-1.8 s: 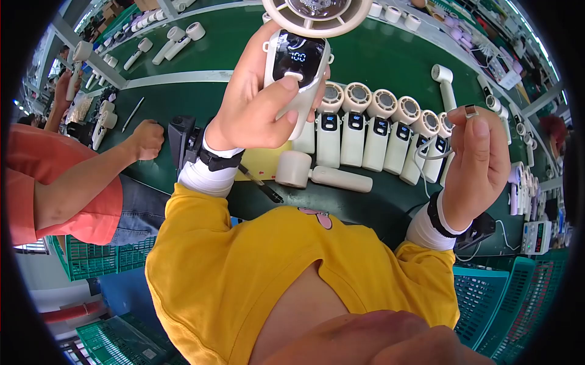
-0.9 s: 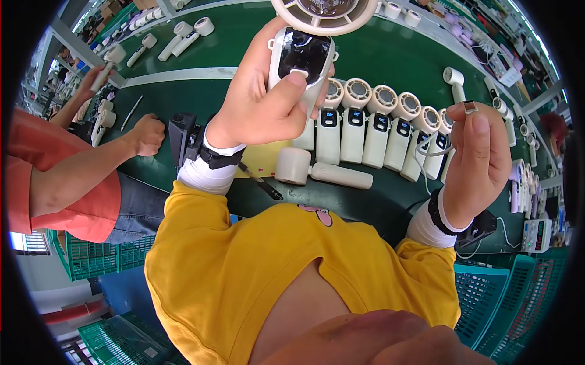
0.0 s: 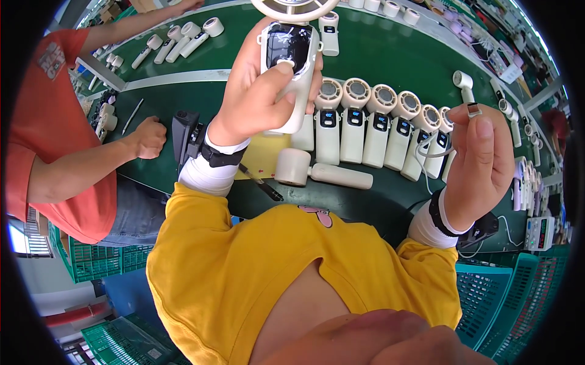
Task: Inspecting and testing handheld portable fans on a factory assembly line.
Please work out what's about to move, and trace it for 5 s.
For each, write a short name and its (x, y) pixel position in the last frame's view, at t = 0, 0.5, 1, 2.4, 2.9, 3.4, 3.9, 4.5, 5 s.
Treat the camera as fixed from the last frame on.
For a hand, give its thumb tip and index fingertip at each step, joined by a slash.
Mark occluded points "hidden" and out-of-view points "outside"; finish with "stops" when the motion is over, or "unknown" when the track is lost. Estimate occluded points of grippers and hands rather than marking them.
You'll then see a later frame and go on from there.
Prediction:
cream handheld fan: (290, 50) (295, 52) (298, 48) (370, 120) (359, 96) (345, 85) (354, 90) stops
white charging cable: (421, 151) (421, 145) hidden hidden hidden (373, 107) (383, 111) (389, 107) (393, 105)
left hand: (289, 79)/(301, 14) (291, 84)/(300, 19) (292, 86)/(306, 18) (347, 176)/(363, 81) (334, 150)/(349, 67) (326, 135)/(336, 55) (325, 135)/(351, 70) (336, 135)/(349, 61) (333, 125)/(353, 64)

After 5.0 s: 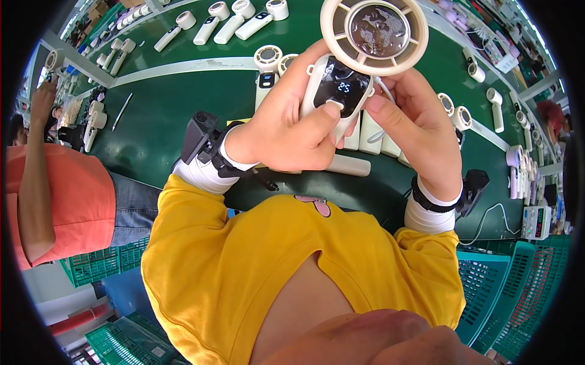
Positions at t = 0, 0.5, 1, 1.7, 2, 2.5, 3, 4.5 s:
cream handheld fan: (349, 73) (350, 71) (351, 78) (332, 79) (312, 76) (307, 64) (329, 64) (330, 52)
white charging cable: (386, 93) (386, 95) (385, 99) (385, 97) (379, 97) (383, 121) (396, 111) (396, 111)
cream handheld fan: (423, 49) (423, 49) (423, 49) (423, 49) (423, 49) (423, 49) (433, 63) (517, 72)
left hand: (326, 113)/(346, 51) (326, 113)/(348, 50) (327, 121)/(347, 54) (320, 119)/(331, 50) (308, 113)/(323, 54) (299, 99)/(317, 45) (309, 93)/(312, 40) (314, 96)/(323, 26)
right hand: (375, 101)/(369, 73) (377, 104)/(368, 77) (371, 111)/(365, 74) (363, 110)/(358, 75) (348, 116)/(346, 81) (373, 127)/(364, 107) (414, 48)/(419, 38) (516, 80)/(503, 68)

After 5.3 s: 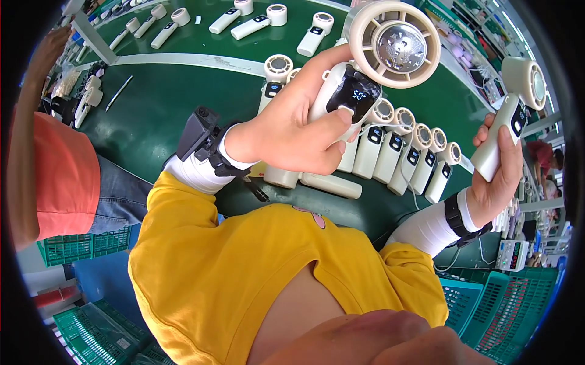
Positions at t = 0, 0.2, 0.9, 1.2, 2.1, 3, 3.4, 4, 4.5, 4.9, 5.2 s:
cream handheld fan: (364, 80) (361, 72) (353, 72) (351, 72) (304, 84) (365, 99) (381, 117) (402, 128) (394, 128) stops
white charging cable: (407, 146) (407, 146) (407, 146) (407, 146) hidden hidden (450, 82) (488, 111) (480, 112) (475, 112) (470, 105)
cream handheld fan: (510, 119) (507, 114) (500, 109) (501, 109) (325, 136) (337, 172) stops
left hand: (341, 117)/(360, 53) (340, 113)/(358, 50) (336, 123)/(350, 51) (330, 134)/(348, 52) (343, 58)/(325, 20) (344, 122)/(358, 74) (359, 144)/(366, 119) (363, 164)/(370, 127) (354, 166)/(359, 127) (358, 159)/(363, 126) (362, 162)/(371, 128)
right hand: (507, 127)/(498, 113) (501, 125)/(493, 112) (490, 123)/(484, 111) (488, 124)/(483, 112) (329, 131)/(327, 123) (421, 77)/(407, 70) (458, 101)/(437, 64) (490, 136)/(464, 71) (471, 109)/(447, 67) (471, 119)/(455, 77) (470, 123)/(454, 72)

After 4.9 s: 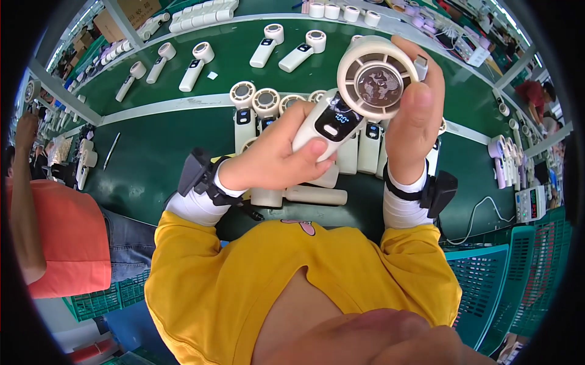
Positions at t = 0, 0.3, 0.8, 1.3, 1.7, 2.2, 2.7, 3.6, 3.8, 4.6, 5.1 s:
cream handheld fan: (347, 108) (346, 111) (264, 96) (81, 289) (250, 99) (275, 101) (281, 84) (138, 113) (63, 235) (237, 51) (244, 54)
white charging cable: (420, 68) (411, 62) (370, 62) (347, 69) (325, 104) (323, 122) (321, 105) (380, 145) (380, 141) (418, 131) (411, 136)
left hand: (329, 154)/(329, 122) (331, 155)/(338, 122) (243, 114)/(286, 88) (154, 343)/(73, 287) (232, 105)/(267, 77) (273, 142)/(299, 81) (289, 128)/(291, 55) (186, 146)/(190, 70) (128, 326)/(62, 284) (239, 64)/(235, 55) (252, 128)/(231, 126)
right hand: (419, 75)/(395, 43) (417, 80)/(390, 39) (390, 73)/(366, 44) (362, 81)/(350, 71) (333, 113)/(327, 120) (325, 124)/(328, 133) (318, 109)/(320, 120) (424, 87)/(407, 82) (433, 82)/(415, 72) (534, 141)/(513, 121) (534, 132)/(510, 113)

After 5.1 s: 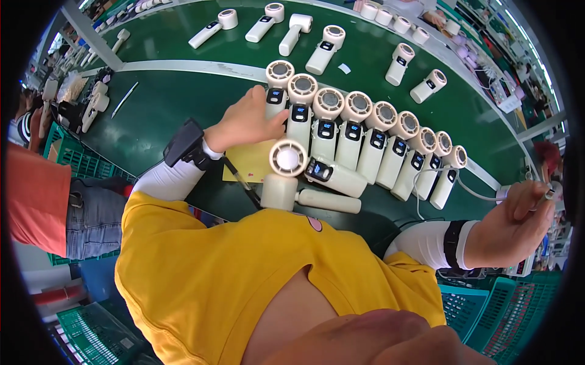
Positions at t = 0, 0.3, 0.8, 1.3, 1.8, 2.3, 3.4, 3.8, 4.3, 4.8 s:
white charging cable: (443, 172) (442, 179) (425, 137) (406, 104) (346, 118) (370, 115) (368, 103) (419, 163) (446, 159) (453, 176)
cream handheld fan: (276, 98) (262, 76) (391, 127) (339, 141) (165, 277) (344, 92) (356, 86) (77, 189) (306, 35) (328, 42)
left hand: (282, 112)/(259, 103) (271, 97)/(252, 91) (346, 166)/(349, 124) (318, 170)/(353, 121) (190, 314)/(106, 252) (311, 85)/(331, 79) (340, 127)/(356, 87) (76, 169)/(101, 83) (297, 46)/(302, 40) (288, 50)/(286, 38)
right hand: (550, 210)/(538, 185) (539, 179)/(522, 153) (465, 110)/(427, 74) (422, 127)/(413, 95) (361, 123)/(360, 109) (381, 130)/(373, 130) (366, 119)/(359, 125) (444, 105)/(429, 105) (524, 146)/(516, 137) (494, 133)/(494, 138)

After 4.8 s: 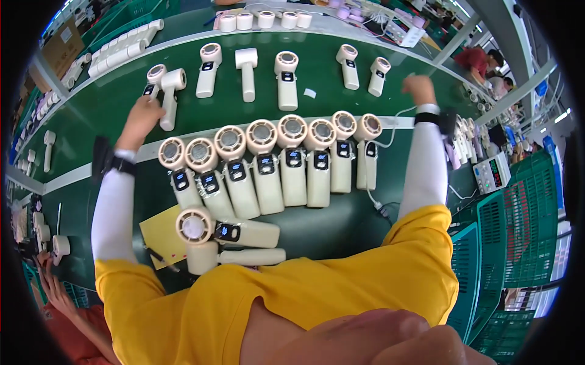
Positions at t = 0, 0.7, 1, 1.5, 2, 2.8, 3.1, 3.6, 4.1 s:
cream handheld fan: (247, 75) (247, 75) (247, 75) (247, 75) (247, 75) (247, 75) (247, 75) (247, 75) (334, 69)
white charging cable: (379, 144) (374, 157) (374, 157) (374, 157) (374, 157) (393, 191) (414, 190) (335, 178) (353, 176)
cream handheld fan: (229, 232) (229, 232) (229, 232) (229, 232) (229, 232) (229, 232) (229, 232) (211, 242) (209, 258)
cream handheld fan: (170, 99) (212, 99) stops
cream handheld fan: (348, 67) (348, 67) (354, 68) (368, 78) (430, 148) (385, 163) (385, 163) (385, 163) hidden
cream handheld fan: (378, 77) (378, 77) (368, 72) (382, 81) (445, 152) (405, 161) stops
left hand: (161, 112)/(157, 100) (82, 185)/(81, 177) (87, 186)/(85, 179) (83, 200)/(81, 192) (80, 188)/(80, 181) (103, 186)/(102, 180) (178, 237)/(171, 226) (258, 280)/(255, 265) (206, 221)/(207, 208)
right hand: (404, 79)/(406, 83) (352, 74)/(358, 69) (342, 68)/(355, 68) (365, 88)/(375, 89) (439, 166)/(441, 161) (435, 160)/(438, 156) (562, 161)/(561, 137) (359, 39)/(363, 44) (324, 84)/(332, 87)

